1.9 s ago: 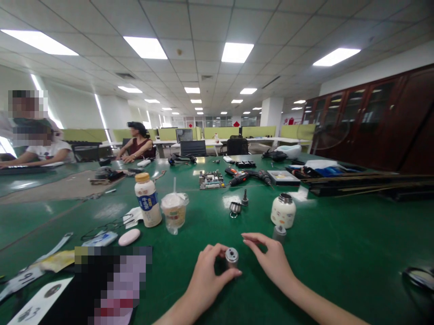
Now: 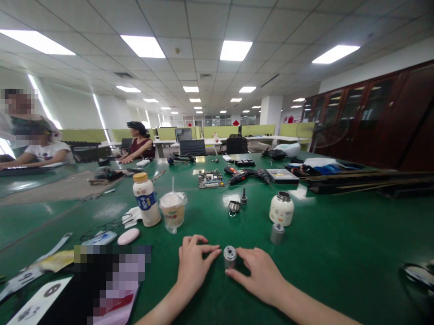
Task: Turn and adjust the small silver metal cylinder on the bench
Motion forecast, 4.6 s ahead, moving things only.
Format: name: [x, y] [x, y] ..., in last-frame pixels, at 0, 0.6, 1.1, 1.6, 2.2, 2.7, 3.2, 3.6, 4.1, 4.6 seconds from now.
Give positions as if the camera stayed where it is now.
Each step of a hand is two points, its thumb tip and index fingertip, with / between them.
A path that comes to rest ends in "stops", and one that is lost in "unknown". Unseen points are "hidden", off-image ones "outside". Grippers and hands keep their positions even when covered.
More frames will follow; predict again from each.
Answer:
left hand: [217, 248]/[218, 245] [229, 248]/[232, 247] [231, 251]/[237, 244] [232, 251]/[235, 241] [230, 251]/[231, 245] [230, 251]/[231, 246] [233, 251]/[231, 245] [230, 251]/[230, 240] [217, 250]/[217, 244] [230, 248]/[228, 245]

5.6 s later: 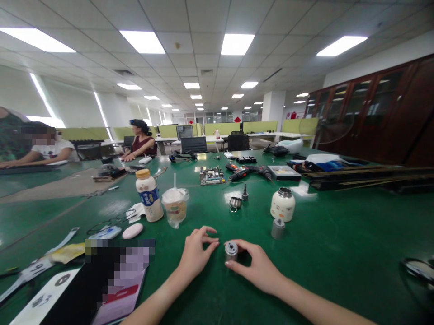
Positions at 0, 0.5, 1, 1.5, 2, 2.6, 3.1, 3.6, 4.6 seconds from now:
left hand: [218, 242]/[217, 232] [233, 241]/[228, 231] [233, 244]/[230, 227] [219, 245]/[220, 231] [231, 240]/[225, 233] [232, 244]/[230, 238] [233, 244]/[231, 235] [234, 243]/[231, 232] [217, 245]/[217, 234]

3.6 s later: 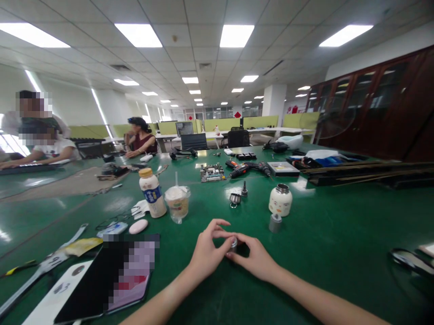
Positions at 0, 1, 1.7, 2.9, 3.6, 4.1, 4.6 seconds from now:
left hand: [233, 238]/[230, 227] [217, 240]/[217, 229] [230, 237]/[228, 227] [234, 257]/[235, 236] [235, 257]/[235, 238] [234, 257]/[235, 238] [231, 240]/[231, 238]
right hand: [227, 256]/[225, 244] [228, 257]/[225, 240] [228, 256]/[225, 242] [236, 230]/[238, 224] [231, 239]/[230, 235] [229, 238]/[232, 236] [233, 257]/[227, 239]

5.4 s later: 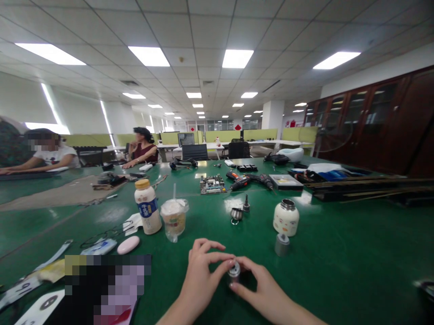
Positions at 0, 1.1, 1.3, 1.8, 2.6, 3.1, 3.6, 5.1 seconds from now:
left hand: [232, 259]/[235, 256] [231, 258]/[231, 240] [221, 255]/[220, 244] [223, 252]/[220, 242] [232, 264]/[233, 245] [221, 264]/[219, 249] [234, 266]/[232, 247] [229, 267]/[234, 244]

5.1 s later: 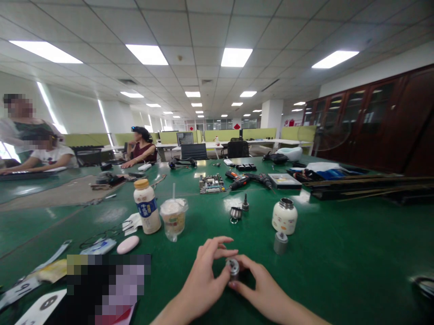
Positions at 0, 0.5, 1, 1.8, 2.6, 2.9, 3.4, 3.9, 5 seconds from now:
left hand: [228, 265]/[232, 242] [225, 252]/[222, 235] [218, 257]/[216, 245] [230, 265]/[233, 251] [219, 252]/[215, 246] [233, 262]/[228, 254] [232, 266]/[231, 250] [232, 263]/[230, 244] [229, 262]/[230, 253]

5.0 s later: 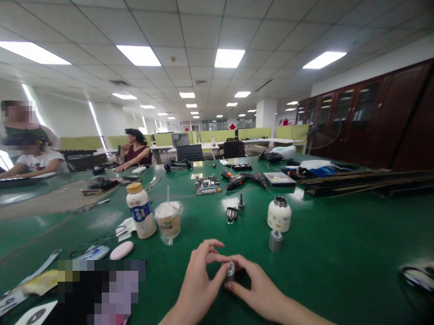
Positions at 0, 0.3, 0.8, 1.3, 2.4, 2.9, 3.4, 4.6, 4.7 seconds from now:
left hand: [224, 263]/[225, 253] [231, 274]/[227, 252] [232, 280]/[230, 257] [232, 284]/[234, 260] [234, 284]/[233, 260] [234, 284]/[234, 261] [235, 285]/[233, 260] [229, 272]/[230, 259] [229, 267]/[231, 262]
right hand: [228, 286]/[223, 267] [236, 285]/[238, 231] [239, 264]/[244, 225] [227, 267]/[221, 259] [228, 261]/[225, 263] [228, 265]/[229, 254] [241, 257]/[241, 255] [231, 282]/[224, 260] [228, 283]/[222, 264]

